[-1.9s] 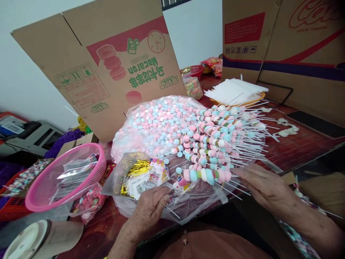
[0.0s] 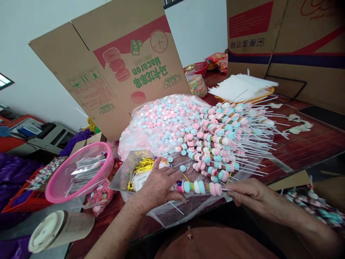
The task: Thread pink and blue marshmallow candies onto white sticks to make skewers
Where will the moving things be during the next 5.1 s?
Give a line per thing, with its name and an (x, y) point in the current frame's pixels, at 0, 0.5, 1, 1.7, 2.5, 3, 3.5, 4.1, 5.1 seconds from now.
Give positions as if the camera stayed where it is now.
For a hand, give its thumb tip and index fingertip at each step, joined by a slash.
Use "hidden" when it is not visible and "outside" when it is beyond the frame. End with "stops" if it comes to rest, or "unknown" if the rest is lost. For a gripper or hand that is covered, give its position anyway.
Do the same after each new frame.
pink, blue and green marshmallow skewer: (199, 188) (194, 192) (176, 184) (168, 191) (171, 188) (171, 184) (167, 189) (171, 188) (173, 182)
clear printed candy wrapper: (179, 187) (170, 182) (161, 177) (158, 179) (159, 179) (158, 177) (157, 180) (161, 181) (163, 176)
left hand: (186, 197)/(184, 178) (202, 210)/(207, 175) (147, 178)/(161, 176) (145, 166)/(160, 174) (144, 167)/(154, 167) (138, 166)/(149, 162) (143, 164)/(154, 163) (152, 162)/(165, 166) (150, 164)/(160, 163)
right hand: (230, 194)/(223, 200) (206, 196)/(216, 210) (195, 194)/(203, 210) (189, 207)/(188, 220) (196, 204)/(184, 197) (192, 201)/(192, 211) (186, 205)/(187, 215) (191, 199)/(193, 212) (191, 194)/(197, 209)

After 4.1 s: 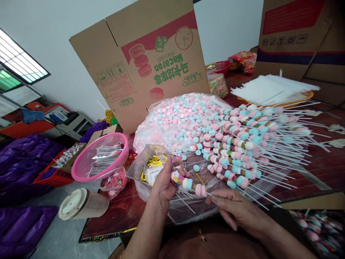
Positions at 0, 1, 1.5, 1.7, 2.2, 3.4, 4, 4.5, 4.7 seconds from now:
pink, blue and green marshmallow skewer: (188, 183) (190, 178) (191, 177) (190, 177) (186, 173) (177, 170) (180, 189) (174, 219) (174, 215)
clear printed candy wrapper: (177, 175) (180, 171) (180, 169) (179, 169) (177, 167) (176, 168) (187, 187) (174, 219) (174, 215)
left hand: (169, 156)/(182, 161) (167, 157)/(177, 157) (169, 158)/(177, 163) (170, 158)/(178, 165) (178, 162)/(191, 169) (188, 164)/(195, 176) (183, 196)/(182, 184) (185, 196)/(188, 204) (183, 193)/(187, 205)
right hand: (209, 197)/(208, 210) (208, 192)/(212, 209) (220, 196)/(209, 187) (220, 194)/(208, 185) (202, 188)/(207, 205) (200, 192)/(199, 201) (200, 182)/(212, 199) (184, 189)/(187, 198) (183, 186)/(187, 194)

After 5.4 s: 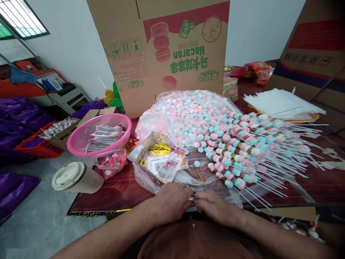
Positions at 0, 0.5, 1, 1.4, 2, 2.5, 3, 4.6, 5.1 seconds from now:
pink, blue and green marshmallow skewer: (172, 202) (168, 202) (179, 205) (181, 200) (181, 206) (182, 201) hidden hidden hidden
clear printed candy wrapper: (172, 202) (168, 202) (179, 205) (181, 202) (181, 206) (182, 201) hidden hidden hidden
gold twist tie: (200, 176) (191, 176) (178, 177) (178, 177) (185, 179) (186, 173) hidden hidden hidden
stack of printed candy wrappers: (167, 165) (167, 165) (167, 165) (167, 165) (167, 165) (167, 165) (167, 165) (176, 157) (170, 159)
left hand: (191, 204)/(191, 203) (176, 179)/(176, 183) (184, 185)/(185, 188) (182, 179)/(183, 186) (184, 180)/(184, 186) (188, 178)/(187, 181) (149, 154)/(181, 167) (176, 159)/(172, 149) (161, 150)/(151, 145)
right hand: (195, 206)/(200, 214) (199, 173)/(198, 177) (185, 182)/(178, 179) (186, 180)/(183, 173) (185, 181)/(189, 190) (193, 178)/(190, 184) unknown

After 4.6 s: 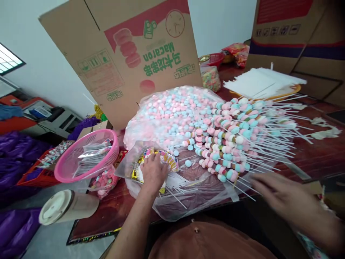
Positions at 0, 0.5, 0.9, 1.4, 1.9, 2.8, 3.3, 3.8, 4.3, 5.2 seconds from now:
blue-tipped pastel marshmallow skewer: hidden hidden hidden hidden hidden hidden hidden (217, 167) (198, 172) (215, 158)
clear printed candy wrapper: hidden hidden (159, 165) (174, 168) (181, 179) (186, 181) (181, 178) (175, 179) (170, 177) (178, 180)
stack of printed candy wrappers: (162, 164) (159, 166) (160, 170) (147, 168) (154, 167) stops
left hand: (165, 164)/(160, 155) (151, 158)/(141, 155) (151, 160)/(155, 154) (171, 164)/(171, 167) (178, 180)/(177, 183) (180, 187)/(178, 189) (175, 185)/(177, 195) (159, 187)/(166, 181) (156, 182)/(164, 174) (166, 186)/(167, 188)
right hand: (239, 181)/(236, 179) (198, 191)/(197, 196) (199, 190)/(194, 190) (180, 166)/(180, 166) (184, 178)/(185, 183) (189, 174)/(199, 186) (185, 171)/(192, 181) (218, 162)/(216, 162) (234, 182)/(223, 178) (238, 179)/(233, 180)

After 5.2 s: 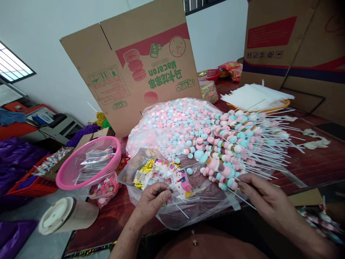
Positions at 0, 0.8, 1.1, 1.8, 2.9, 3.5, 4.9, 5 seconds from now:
blue-tipped pastel marshmallow skewer: (216, 165) (200, 158) (208, 175) (201, 190) (167, 173) (166, 177) (176, 168) (179, 170)
clear printed candy wrapper: (181, 187) (183, 185) (176, 182) (185, 191) (163, 169) (168, 177) (176, 168) (179, 170)
left hand: (170, 193)/(171, 195) (170, 191)/(173, 201) (160, 190)/(168, 195) (174, 182)/(171, 193) (170, 161)/(175, 172) (148, 154)/(154, 160) (185, 181)/(187, 183) (174, 182)/(168, 175)
right hand: (238, 186)/(233, 186) (201, 176)/(205, 186) (230, 184)/(222, 184) (231, 188)/(216, 186) (190, 195)/(191, 206) (194, 200)/(197, 210) (193, 184)/(195, 194) (197, 186)/(200, 196)

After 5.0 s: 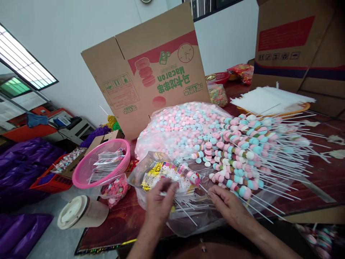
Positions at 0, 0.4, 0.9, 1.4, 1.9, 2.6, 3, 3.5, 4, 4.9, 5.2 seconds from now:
blue-tipped pastel marshmallow skewer: (187, 173) (186, 191) (180, 195) (170, 227) (167, 222) (163, 215) (165, 218) (170, 212) (174, 220) (178, 225) (171, 195)
clear printed candy wrapper: (187, 173) (190, 191) (182, 191) (170, 227) (167, 222) (163, 215) (165, 218) (170, 212) (174, 220) (178, 225) (171, 195)
gold twist tie: hidden hidden hidden hidden hidden hidden hidden (181, 179) (174, 195) (179, 195) hidden
left hand: (182, 185)/(176, 177) (189, 201)/(186, 190) (188, 195)/(189, 202) (188, 206)/(188, 210) (182, 226)/(182, 228) (162, 195)/(164, 194) (164, 196)/(166, 196) (170, 191)/(171, 191) (175, 197)/(180, 202) (177, 195)/(179, 200) (133, 183)/(157, 173)
right hand: (206, 191)/(210, 202) (211, 193)/(218, 203) (193, 183)/(190, 180) (182, 191)/(187, 201) (188, 223)/(192, 231) (189, 165)/(190, 169) (179, 168)/(182, 167) (181, 179)/(185, 184) (177, 198)/(183, 201) (185, 197)/(184, 203) (180, 204)/(182, 212)

